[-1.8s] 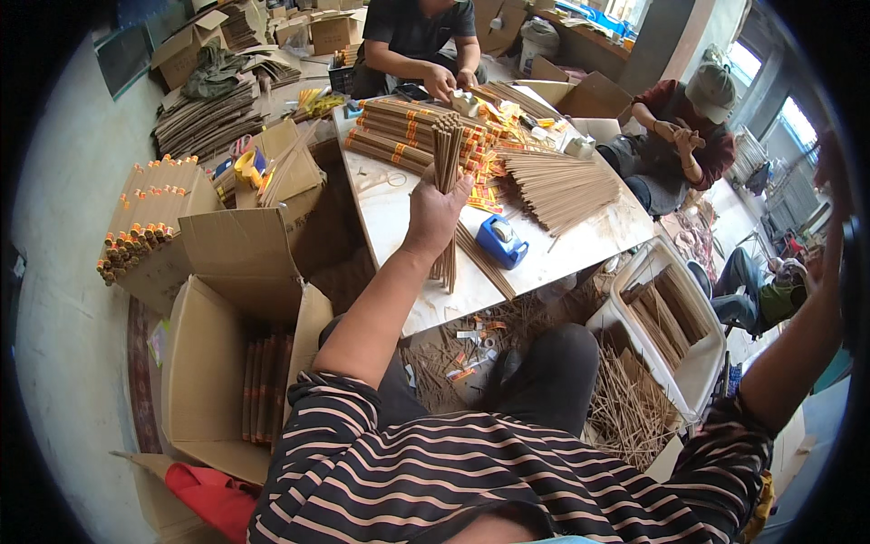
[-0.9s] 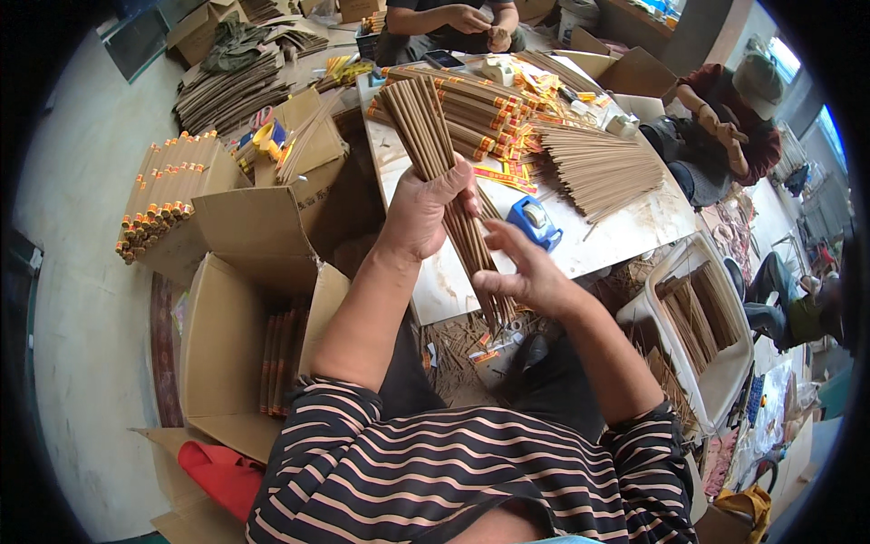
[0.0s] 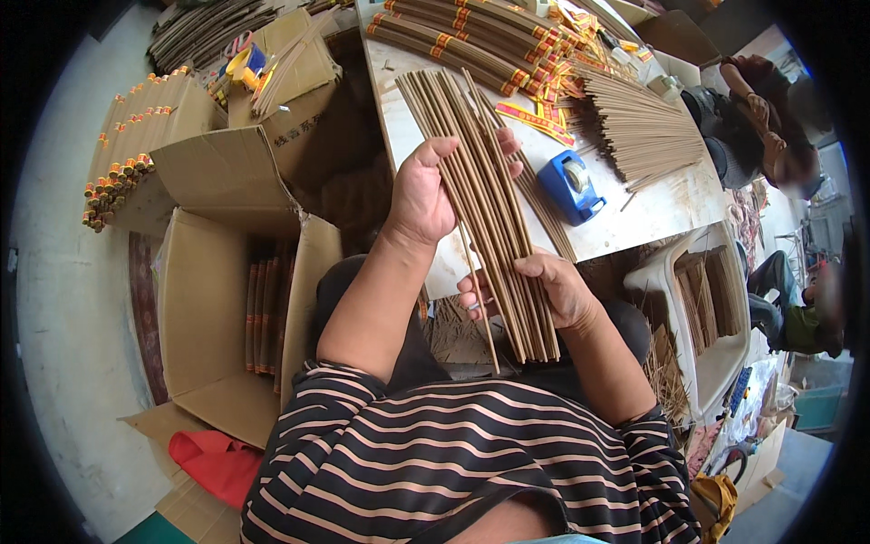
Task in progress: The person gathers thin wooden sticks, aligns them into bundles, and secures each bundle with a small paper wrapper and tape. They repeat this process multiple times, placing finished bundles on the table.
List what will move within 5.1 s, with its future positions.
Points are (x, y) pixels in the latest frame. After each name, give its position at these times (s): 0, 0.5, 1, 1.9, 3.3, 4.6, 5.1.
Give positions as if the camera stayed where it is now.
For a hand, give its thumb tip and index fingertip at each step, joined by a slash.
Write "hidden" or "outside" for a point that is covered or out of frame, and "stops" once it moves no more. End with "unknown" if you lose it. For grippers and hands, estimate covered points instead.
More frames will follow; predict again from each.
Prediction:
thick bundle of wooden sticks: (483, 215) (474, 203) (474, 206) (460, 211) (460, 209) (526, 173) (494, 233)
small bunch of wooden sticks: (533, 190) (533, 190) (533, 190) (510, 178) (474, 189) hidden hidden
left hand: (450, 140)/(501, 128) (474, 146)/(474, 142) (485, 156)/(483, 156) (455, 146)/(451, 162) (449, 137)/(457, 147) (569, 94)/(550, 103) (501, 148)/(490, 162)
right hand: (517, 261)/(474, 253) (475, 265)/(481, 247) (468, 276)/(479, 277) (546, 243)/(556, 233) (509, 258)/(521, 270) (505, 257)/(511, 243) (481, 288)/(496, 282)

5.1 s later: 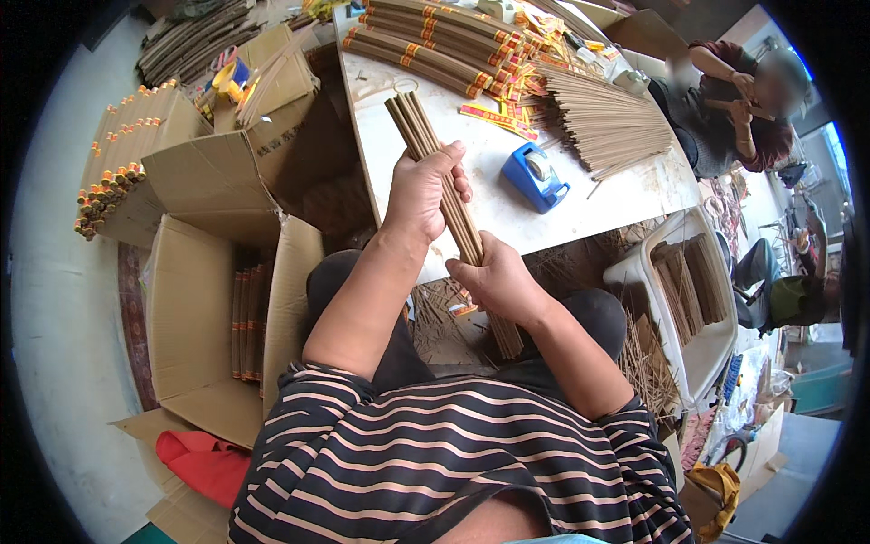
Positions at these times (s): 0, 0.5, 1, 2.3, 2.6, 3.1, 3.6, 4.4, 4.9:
thick bundle of wooden sticks: (457, 220) (441, 211) (447, 216) (442, 216) (441, 216) (439, 212) (438, 213) (436, 205) (423, 192)
left hand: (459, 141)/(451, 155) (442, 139)/(432, 149) (444, 139)/(440, 150) (442, 143)/(435, 151) (440, 141)/(431, 150) (440, 142)/(432, 153) (440, 144)/(427, 147) (439, 148)/(431, 166) (425, 136)/(424, 170)
right hand: (447, 273)/(463, 268) (447, 264)/(455, 261) (443, 269)/(454, 265) (435, 270)/(450, 266) (438, 265)/(452, 264) (438, 263)/(451, 259) (436, 270)/(450, 269) (444, 255)/(460, 250) (448, 237)/(468, 226)

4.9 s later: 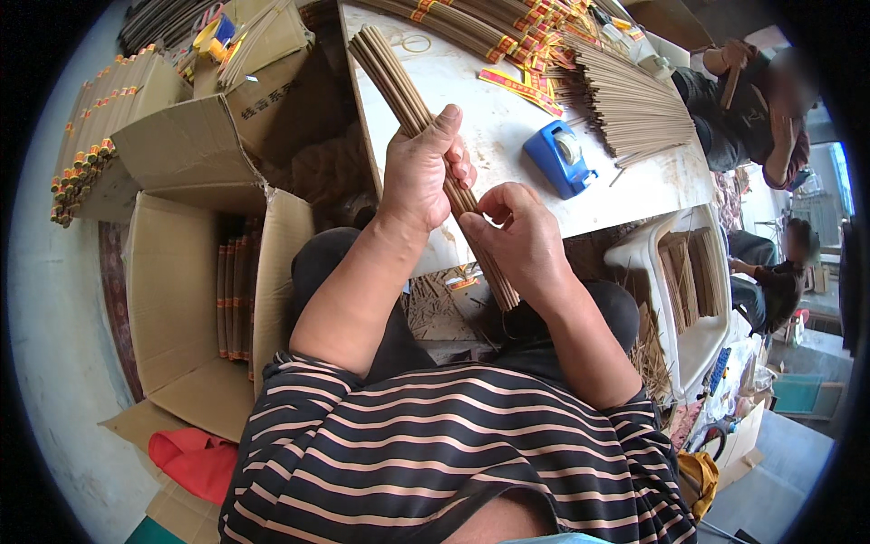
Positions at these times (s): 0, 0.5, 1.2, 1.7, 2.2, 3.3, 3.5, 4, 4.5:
thick bundle of wooden sticks: (440, 170) (424, 161) (416, 166) (418, 166) (421, 157) (429, 156) stops
left hand: (450, 104)/(444, 144) (411, 90)/(414, 121) (408, 87)/(398, 123) (413, 88)/(409, 118) (428, 97)/(425, 130) (441, 103)/(441, 134) (444, 103)/(443, 134) (452, 107)/(447, 137) (447, 105)/(447, 126)
right hand: (466, 223)/(488, 210) (474, 243)/(488, 234) (520, 190)/(533, 182) (441, 233)/(463, 229) (442, 230)/(465, 216) (451, 216)/(474, 209) (452, 215)/(472, 208) (465, 210)/(476, 208) (468, 205)/(481, 205)

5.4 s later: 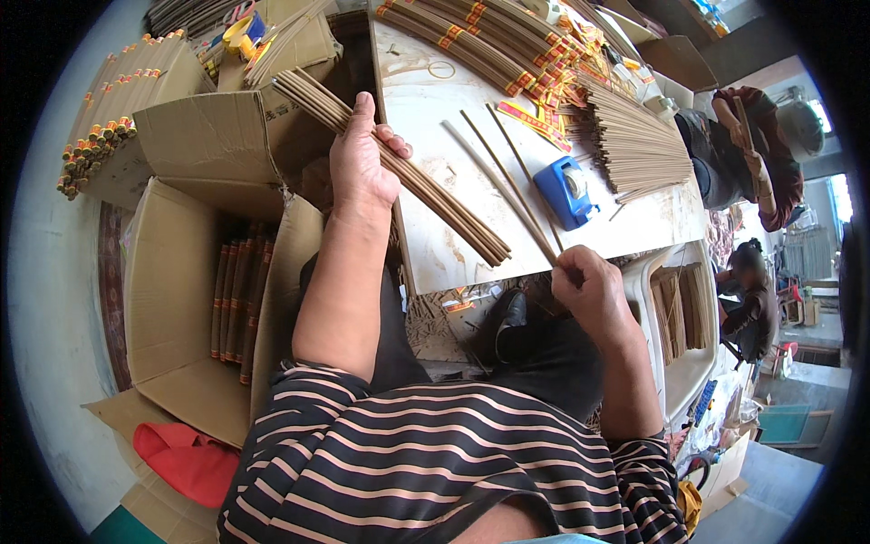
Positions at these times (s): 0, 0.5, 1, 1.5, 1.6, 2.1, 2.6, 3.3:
thick bundle of wooden sticks: (394, 163) (439, 181) (443, 191) (450, 204) (452, 203) (450, 204) (446, 208) (539, 143)
few thin wooden sticks: (511, 194) (518, 183) (532, 199) stops
left hand: (369, 92)/(371, 124) (443, 115)/(437, 142) (446, 121)/(442, 144) (448, 119)/(444, 146) (445, 114)/(440, 145) (456, 119)/(443, 147) (439, 109)/(428, 134) (604, 180)/(578, 186)
right hand: (557, 270)/(561, 262) (531, 209)/(541, 206) (446, 256)/(470, 259) (445, 269)/(460, 275) (448, 274)/(461, 283) (443, 276)/(452, 280) (451, 279)/(468, 280) (479, 213)/(484, 198)

